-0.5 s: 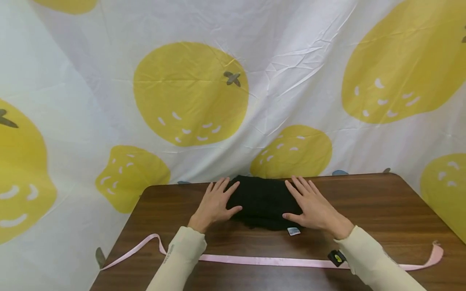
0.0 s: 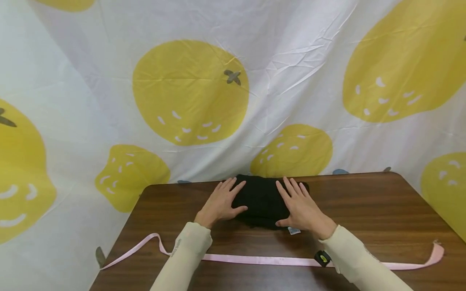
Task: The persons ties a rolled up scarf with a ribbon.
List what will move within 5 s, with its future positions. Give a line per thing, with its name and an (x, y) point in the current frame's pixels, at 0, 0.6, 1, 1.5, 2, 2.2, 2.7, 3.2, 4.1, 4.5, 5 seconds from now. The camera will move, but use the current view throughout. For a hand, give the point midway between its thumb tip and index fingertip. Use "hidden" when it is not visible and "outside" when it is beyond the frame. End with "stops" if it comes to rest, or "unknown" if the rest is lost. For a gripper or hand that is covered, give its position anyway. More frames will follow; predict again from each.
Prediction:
right hand: (277, 200) (277, 204) (279, 202) (279, 199) (281, 194) (281, 194) (281, 192) (282, 191) (285, 196) (284, 195) (284, 199)

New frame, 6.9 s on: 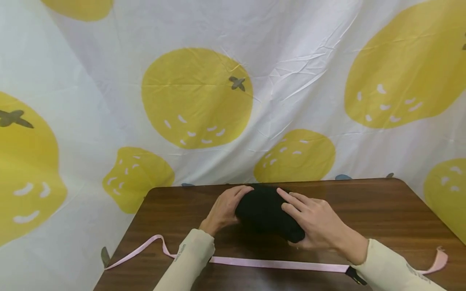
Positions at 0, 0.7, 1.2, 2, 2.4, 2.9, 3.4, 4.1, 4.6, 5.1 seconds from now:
black rolled scarf: (269, 211) (271, 221) (273, 230) (278, 239) (279, 245) (278, 246) (276, 248) (274, 248) stops
left hand: (252, 199) (255, 202) (258, 204) (263, 207) (265, 211) (264, 214) (261, 219) (260, 219) (260, 216) (256, 211)
right hand: (285, 221) (271, 235) (266, 246) (265, 250) (265, 252) (263, 256) (255, 270) (251, 277) (254, 272) (258, 260)

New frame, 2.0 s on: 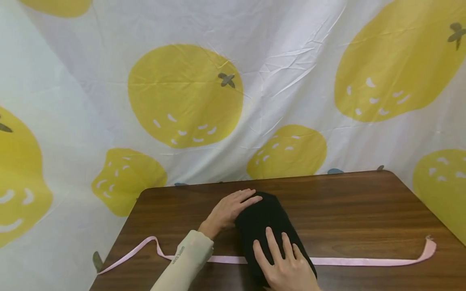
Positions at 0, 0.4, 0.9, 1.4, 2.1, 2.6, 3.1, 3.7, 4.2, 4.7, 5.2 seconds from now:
black rolled scarf: (272, 236) (272, 241) (272, 242) (269, 245) stops
left hand: (256, 204) (259, 208) (258, 211) (255, 216) (254, 216) (254, 213) (250, 208) (236, 211) (229, 217) (224, 221) (226, 233)
right hand: (258, 247) (258, 249) (256, 254) (249, 268) (245, 274) (248, 270) (252, 258) (270, 235) (287, 220) (300, 221) (303, 234)

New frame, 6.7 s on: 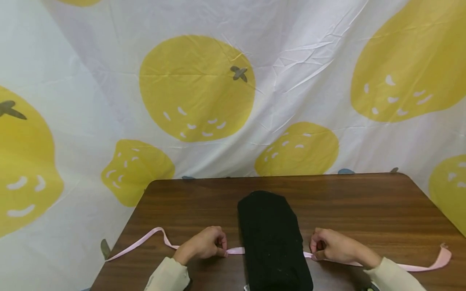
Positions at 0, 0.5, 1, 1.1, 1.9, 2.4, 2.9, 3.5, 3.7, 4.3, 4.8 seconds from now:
pink ribbon: (238, 251) (238, 250) (239, 250) (239, 250) (238, 248) (238, 246) (237, 244) (237, 247) (237, 247) (237, 243) (237, 241)
left hand: (229, 247) (228, 244) (230, 245) (230, 245) (230, 244) (230, 240) (228, 239) (221, 242) (219, 243) (223, 232) (226, 227)
right hand: (311, 250) (312, 245) (311, 244) (311, 245) (313, 240) (310, 235) (312, 235) (320, 240) (321, 241) (321, 235) (318, 231)

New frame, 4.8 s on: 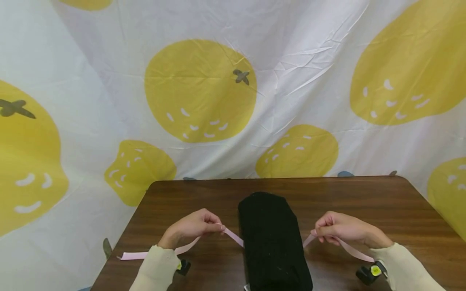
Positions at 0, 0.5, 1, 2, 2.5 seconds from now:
pink ribbon: (238, 240) (239, 236) (240, 232) (245, 228) (248, 227)
left hand: (227, 227) (232, 220) (238, 216) (247, 212) (253, 211)
right hand: (318, 232) (313, 228) (309, 227) (298, 221) (293, 214)

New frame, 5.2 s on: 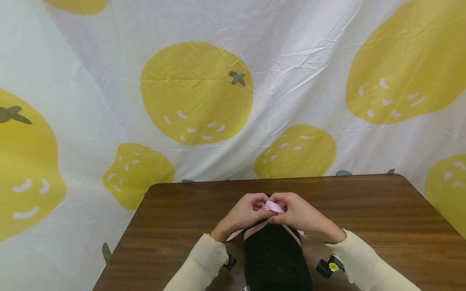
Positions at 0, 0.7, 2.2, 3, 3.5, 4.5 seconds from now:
pink ribbon: (272, 208) (271, 210) (265, 211) (264, 212) (262, 217) (265, 217)
left hand: (275, 208) (272, 212) (256, 196) (248, 190) (242, 190) (229, 191)
right hand: (268, 211) (268, 212) (273, 202) (277, 196) (281, 192) (294, 183)

